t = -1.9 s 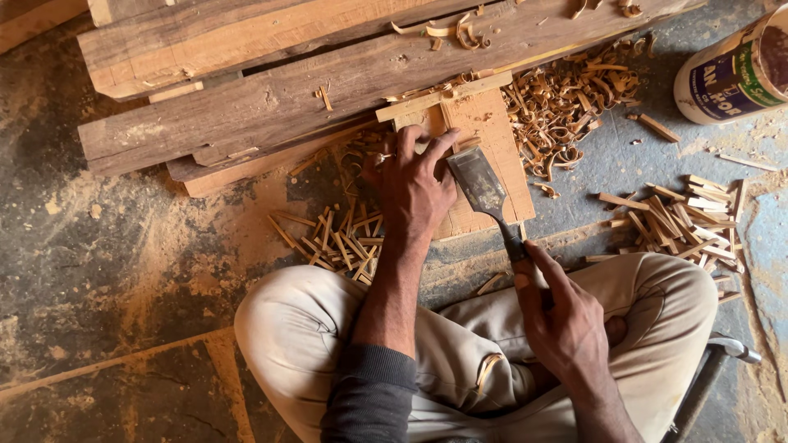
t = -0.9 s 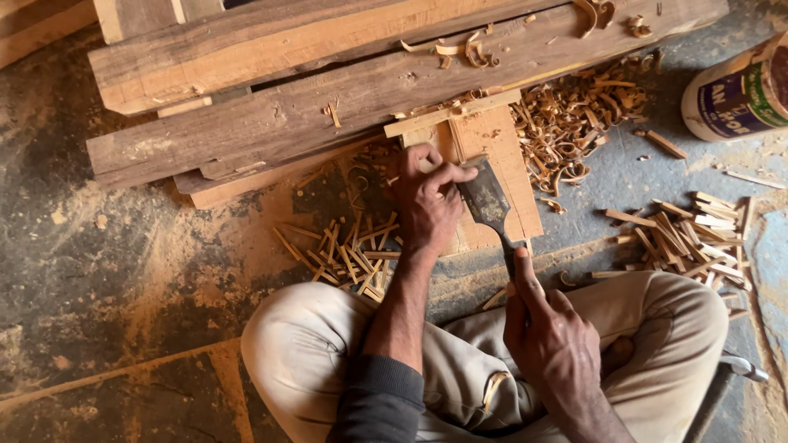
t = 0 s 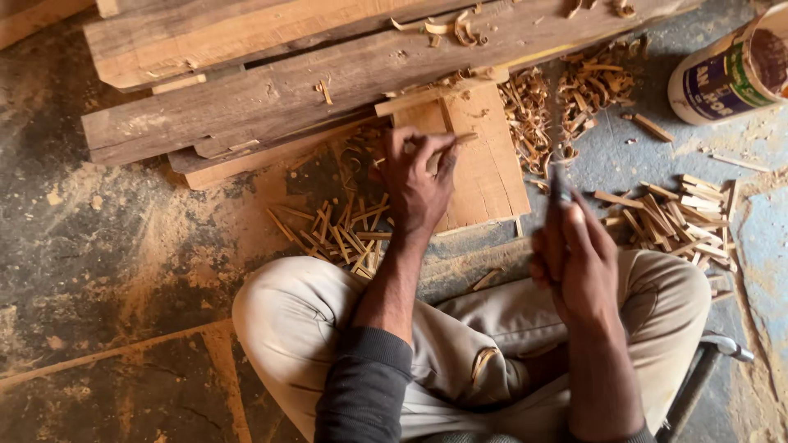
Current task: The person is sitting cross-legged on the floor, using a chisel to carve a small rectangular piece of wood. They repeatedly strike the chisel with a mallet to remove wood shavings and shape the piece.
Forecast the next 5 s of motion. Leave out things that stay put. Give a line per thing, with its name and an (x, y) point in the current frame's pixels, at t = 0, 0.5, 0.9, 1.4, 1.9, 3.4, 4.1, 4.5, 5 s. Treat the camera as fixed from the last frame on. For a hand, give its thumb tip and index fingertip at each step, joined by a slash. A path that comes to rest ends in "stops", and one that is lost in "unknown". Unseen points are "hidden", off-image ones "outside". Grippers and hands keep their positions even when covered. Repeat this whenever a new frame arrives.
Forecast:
wide chisel with wooden handle: (558, 172) (522, 204) (498, 206) (482, 205) (468, 174) (475, 193) (559, 174) (554, 181) (507, 207)
left hand: (462, 143)/(447, 142) (449, 139)/(434, 125) (440, 156)/(439, 119) (443, 160)/(448, 134) (438, 159)/(418, 121) (445, 151)/(448, 134) (448, 145)/(435, 148) (443, 144)/(424, 154) (446, 153)/(433, 124)
right hand: (573, 214)/(558, 200) (532, 254)/(547, 218) (510, 257)/(523, 219) (486, 247)/(501, 210) (470, 221)/(483, 184) (473, 224)/(489, 189) (570, 210)/(563, 185) (559, 216)/(559, 188) (523, 255)/(536, 219)

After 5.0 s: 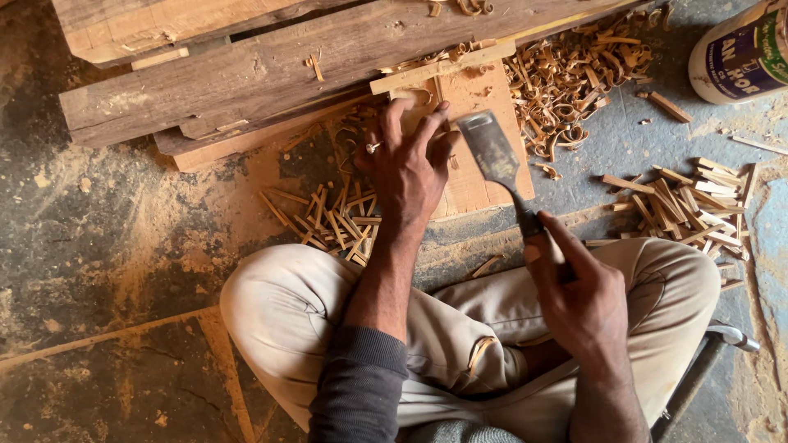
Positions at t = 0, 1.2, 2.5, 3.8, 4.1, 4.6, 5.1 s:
wide chisel with wooden handle: (518, 201) (494, 206) (534, 166) (489, 183) (482, 165) (472, 154) (593, 152)
small thin wooden stick: (461, 121) (466, 122) (463, 118) hidden hidden hidden (432, 90)
left hand: (455, 141)/(443, 110) (444, 145)/(436, 107) (454, 131)/(443, 116) (454, 144)/(466, 120) (455, 147)/(464, 112) (456, 144)/(468, 122) (409, 94)/(403, 81)
right hand: (533, 252)/(548, 214) (499, 253)/(515, 215) (554, 199)/(543, 182) (486, 226)/(501, 185) (480, 212)/(494, 171) (466, 194)/(482, 157) (614, 184)/(580, 164)

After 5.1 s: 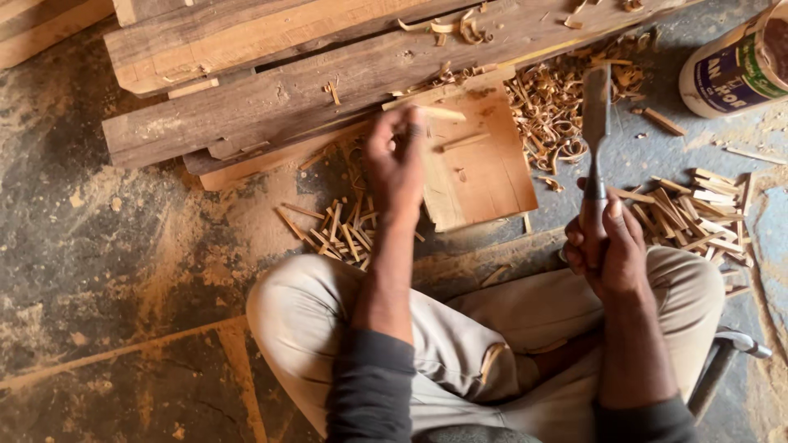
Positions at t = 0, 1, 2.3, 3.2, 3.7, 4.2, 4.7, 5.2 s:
wide chisel with wooden handle: (595, 167) (664, 142) outside (546, 204) (524, 218) (516, 220) (505, 206) (516, 218)
small thin wooden stick: (633, 196) (633, 196) (436, 106) (472, 146) (479, 149) (486, 152) (486, 149) (485, 145)
left hand: (420, 117)/(414, 106) (566, 84)/(572, 74) (420, 120)/(453, 111) (472, 158)/(467, 132) (464, 168)/(472, 133) (476, 153)/(466, 168) (467, 156)/(469, 158) (469, 151)/(457, 129)
right hand: (616, 197)/(583, 179) (700, 194)/(641, 157) outside/(754, 192) (564, 253)/(576, 216) (540, 264)/(550, 224) (522, 269)/(536, 225) (507, 248)/(523, 206) (520, 267)/(530, 231)

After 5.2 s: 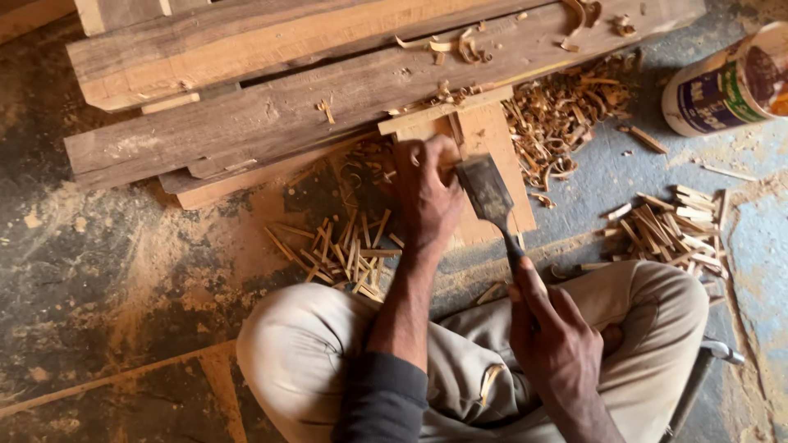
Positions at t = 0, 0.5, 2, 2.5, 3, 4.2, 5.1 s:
wide chisel with wooden handle: (508, 239) (489, 191) (555, 209) (509, 234) (505, 237) (495, 221) (486, 185)
left hand: (459, 166)/(447, 146) (466, 168)/(446, 153) (452, 161)/(443, 136) (447, 186)/(447, 139) (460, 188)/(454, 141) (459, 173)/(456, 158) (460, 167)/(445, 148)
right hand: (513, 288)/(523, 253) (490, 251)/(498, 211) (566, 255)/(576, 224) (525, 285)/(534, 249) (514, 291)/(527, 256) (494, 267)/(508, 226) (501, 226)/(510, 195)

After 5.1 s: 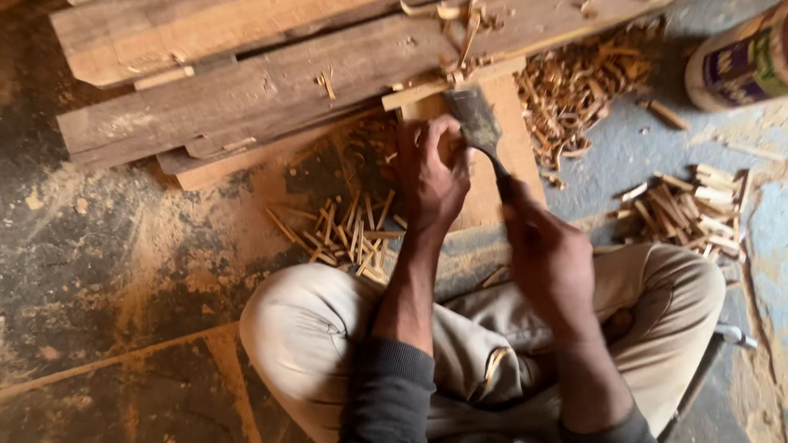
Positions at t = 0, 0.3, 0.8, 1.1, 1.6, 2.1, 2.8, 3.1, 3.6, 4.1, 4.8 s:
wide chisel with wooden handle: (497, 166) (602, 177) (559, 220) (531, 223) (513, 219) (501, 217) (487, 173) (483, 170) (596, 156) (568, 184) (559, 192)
left hand: (470, 148)/(455, 127) (469, 139)/(461, 133) (459, 142)/(452, 140) (464, 149)/(454, 124) (460, 154)/(460, 131) (471, 148)/(451, 137) (476, 143)/(444, 121) (463, 158)/(441, 133) (466, 144)/(444, 127) (456, 137)/(439, 144) (455, 133)/(444, 133)
right hand: (512, 209)/(522, 177) (616, 222)/(609, 192) (571, 276)/(578, 244) (546, 273)/(560, 238) (521, 273)/(534, 233) (498, 265)/(516, 226) (490, 221)/(501, 184) (485, 221)/(497, 185) (609, 206)/(593, 172) (585, 226)/(577, 196) (571, 235)/(572, 204)

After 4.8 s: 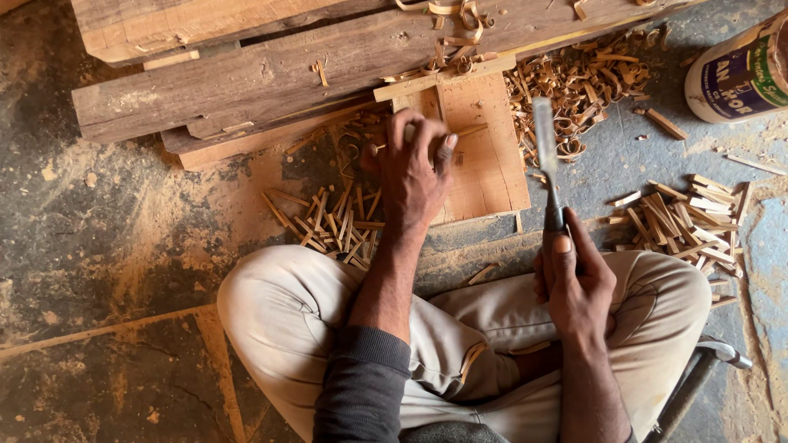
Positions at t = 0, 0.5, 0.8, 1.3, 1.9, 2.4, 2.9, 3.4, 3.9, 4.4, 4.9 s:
wide chisel with wooden handle: (553, 197) (504, 217) (503, 217) (496, 212) (477, 177) (486, 164) (550, 210) (501, 212) (482, 200) (477, 164) (542, 222)
left hand: (452, 133)/(441, 132) (449, 161)/(446, 114) (450, 168)/(451, 112) (456, 146)/(459, 135) (461, 152)/(460, 141) (458, 137)/(432, 116) (457, 141)/(443, 146) (445, 164)/(447, 116) (451, 152)/(461, 138) (457, 138)/(437, 115) (456, 133)/(441, 146)
right hand: (562, 240)/(566, 210) (517, 260)/(526, 227) (515, 261)/(526, 227) (502, 261)/(514, 223) (476, 223)/(490, 184) (506, 195)/(511, 191) (560, 254)/(567, 222) (514, 258)/(523, 224) (480, 244)/(496, 208) (489, 199)/(495, 179) (554, 259)/(556, 227)

